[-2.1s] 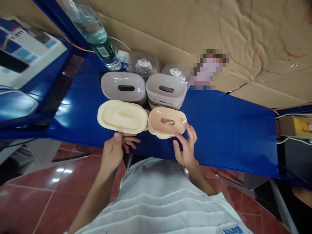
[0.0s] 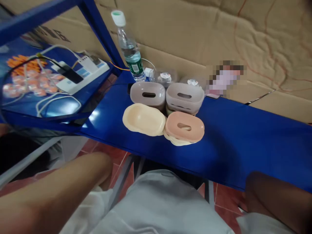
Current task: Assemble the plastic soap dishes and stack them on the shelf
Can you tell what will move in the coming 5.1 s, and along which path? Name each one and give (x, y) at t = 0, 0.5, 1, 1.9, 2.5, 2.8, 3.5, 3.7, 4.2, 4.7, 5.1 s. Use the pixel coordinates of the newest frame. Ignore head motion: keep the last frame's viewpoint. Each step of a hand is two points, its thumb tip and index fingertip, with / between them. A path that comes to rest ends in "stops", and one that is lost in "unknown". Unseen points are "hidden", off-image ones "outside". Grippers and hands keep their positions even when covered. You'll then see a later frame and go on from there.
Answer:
peach slotted soap tray: (185, 127) (185, 127) (185, 126) (237, 109) (217, 121) (216, 124) (230, 121) (233, 122) (233, 122) (237, 124) (218, 142)
cream oval dish base: (178, 140) (178, 140) (178, 140) (178, 140) (178, 140) (178, 140) (178, 140) (178, 140) (199, 131) (217, 140) hidden

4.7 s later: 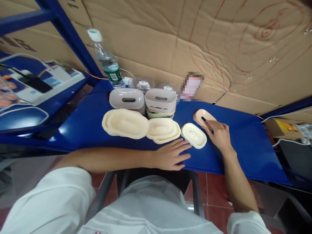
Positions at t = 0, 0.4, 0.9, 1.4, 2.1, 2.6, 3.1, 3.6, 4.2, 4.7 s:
peach slotted soap tray: (204, 119) (191, 133) (188, 142) (188, 146) (188, 144) (193, 145) (193, 142) (192, 134) (191, 136) (192, 133)
clear lid with sticker: (167, 88) (167, 88) (167, 88) (167, 88) (205, 121) (194, 144) (195, 142) (203, 133) (196, 136) (196, 133)
left hand: (184, 165)/(189, 157) (181, 166)/(188, 164) (180, 165)/(191, 156) (180, 166)/(190, 159) (179, 163)/(192, 159) (179, 158)/(192, 150) (177, 158)/(192, 151) (179, 158)/(191, 150) (178, 158)/(191, 147) (177, 160)/(190, 150)
right hand: (207, 127)/(206, 122) (192, 147)/(191, 137) (206, 144)/(201, 138) (176, 96)/(170, 87) (212, 138)/(217, 129) (198, 158)/(199, 146) (198, 154)/(203, 141) (205, 146)/(211, 135) (196, 150)/(200, 134) (194, 147)/(193, 136)

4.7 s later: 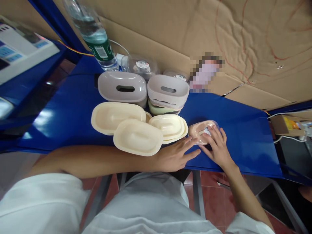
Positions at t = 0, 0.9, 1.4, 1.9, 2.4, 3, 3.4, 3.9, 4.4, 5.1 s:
peach slotted soap tray: (203, 133) (203, 133) (205, 136) (205, 137) (206, 137) (236, 112) stops
clear lid with sticker: (205, 131) (204, 132) (207, 134) (207, 135) (207, 136) (238, 110) stops
cream oval dish base: (138, 137) (138, 137) (138, 137) (138, 137) (138, 137) (138, 137) (140, 136) (136, 139) (169, 138) (185, 158)
left hand: (184, 159)/(199, 151) (185, 157)/(201, 145) (185, 158)/(200, 144) (188, 159)/(196, 146) (187, 159)/(197, 147) (187, 160)/(193, 152) (186, 158)/(188, 157) unknown
right hand: (200, 145)/(201, 135) (195, 142)/(197, 129) (203, 152)/(203, 142) (199, 149)/(203, 137) (198, 149)/(206, 136) (195, 143)/(187, 136) (171, 144)/(163, 139) (169, 149)/(152, 151) (191, 158)/(185, 155) (190, 124)/(187, 109)

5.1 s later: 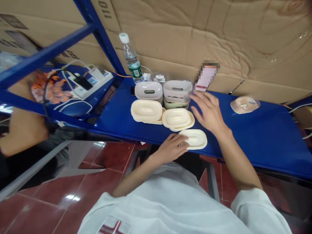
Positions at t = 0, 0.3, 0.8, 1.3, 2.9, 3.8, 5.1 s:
cream oval dish base: (193, 139) (192, 140) (191, 138) (186, 142) hidden hidden hidden
grey slotted soap tray: (177, 89) (184, 88) (178, 91) (202, 137) (192, 139) (194, 140) (223, 100)
clear lid with sticker: (184, 81) (184, 81) (184, 81) (184, 81) (181, 84) (195, 138) (224, 98)
left hand: (187, 150)/(188, 147) (186, 149)/(187, 147) (185, 147)/(186, 146) (185, 147)/(189, 134) (186, 149)/(187, 143) (185, 149)/(189, 130) (184, 144)/(188, 137)
right hand: (193, 109)/(189, 97) (186, 99)/(185, 92) (182, 103)/(180, 97) (208, 153)/(203, 145) (185, 89)/(180, 83) (200, 154)/(197, 145) (223, 109)/(231, 99)

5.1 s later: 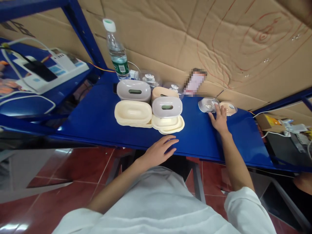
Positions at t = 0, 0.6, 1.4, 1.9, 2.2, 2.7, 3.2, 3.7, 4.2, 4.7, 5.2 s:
grey slotted soap tray: (167, 107) (167, 107) (201, 141) (192, 141) (191, 142) (189, 144) (187, 144) (186, 143) (186, 140) (186, 141) (189, 139)
cream oval dish base: (166, 122) (167, 124) (188, 145) hidden hidden hidden hidden hidden hidden hidden hidden
clear lid with sticker: (174, 88) (174, 88) (174, 88) (174, 88) (174, 88) (174, 88) (173, 89) (175, 83) (188, 136) (186, 138) (189, 137)
left hand: (174, 149)/(179, 141) (163, 136)/(168, 130) (186, 156)/(192, 154) (183, 149)/(185, 146) (182, 152)/(182, 151) (183, 154)/(182, 152) (181, 153)/(180, 152) (181, 153)/(181, 151) (179, 151)/(184, 140) (179, 151)/(184, 137) (182, 149)/(188, 138)
right hand: (208, 113)/(215, 105) (176, 120)/(174, 107) (207, 153)/(205, 147) (194, 155)/(195, 148) (194, 157)/(194, 148) (179, 102)/(175, 94) (182, 95)/(177, 87) (178, 89)/(179, 80) (199, 149)/(202, 136) (190, 151)/(192, 140) (192, 151)/(199, 139)

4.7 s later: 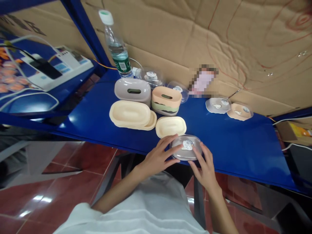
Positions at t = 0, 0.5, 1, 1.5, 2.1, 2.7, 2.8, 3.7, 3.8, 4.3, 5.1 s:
grey slotted soap tray: (186, 149) (190, 148) (224, 136) (259, 132) (256, 119) (244, 123) (236, 112) (219, 97) stops
clear lid with sticker: (187, 146) (191, 145) (225, 134) (261, 130) (258, 117) (247, 120) (238, 110) (220, 94) stops
peach slotted soap tray: (167, 97) (167, 97) (167, 97) (167, 97) (167, 97) (167, 97) (167, 97) (167, 97) (167, 97) (167, 97) (182, 114)
left hand: (178, 159)/(184, 145) (181, 157)/(189, 146) (179, 154)/(185, 145) (181, 155)/(183, 148) (168, 142)/(172, 136) (166, 142)/(170, 136) (166, 142)/(170, 137) (165, 142)/(169, 135) (166, 142)/(170, 135) (166, 138)/(168, 132) (164, 138)/(166, 133)
right hand: (192, 160)/(194, 148) (194, 160)/(202, 148) (226, 149)/(236, 137) (259, 137)/(267, 130) (251, 123)/(262, 120) (237, 132)/(251, 127) (233, 124)/(245, 116) (214, 105)/(231, 96) (208, 110)/(220, 97) (188, 121)/(182, 114) (190, 129)/(188, 121)

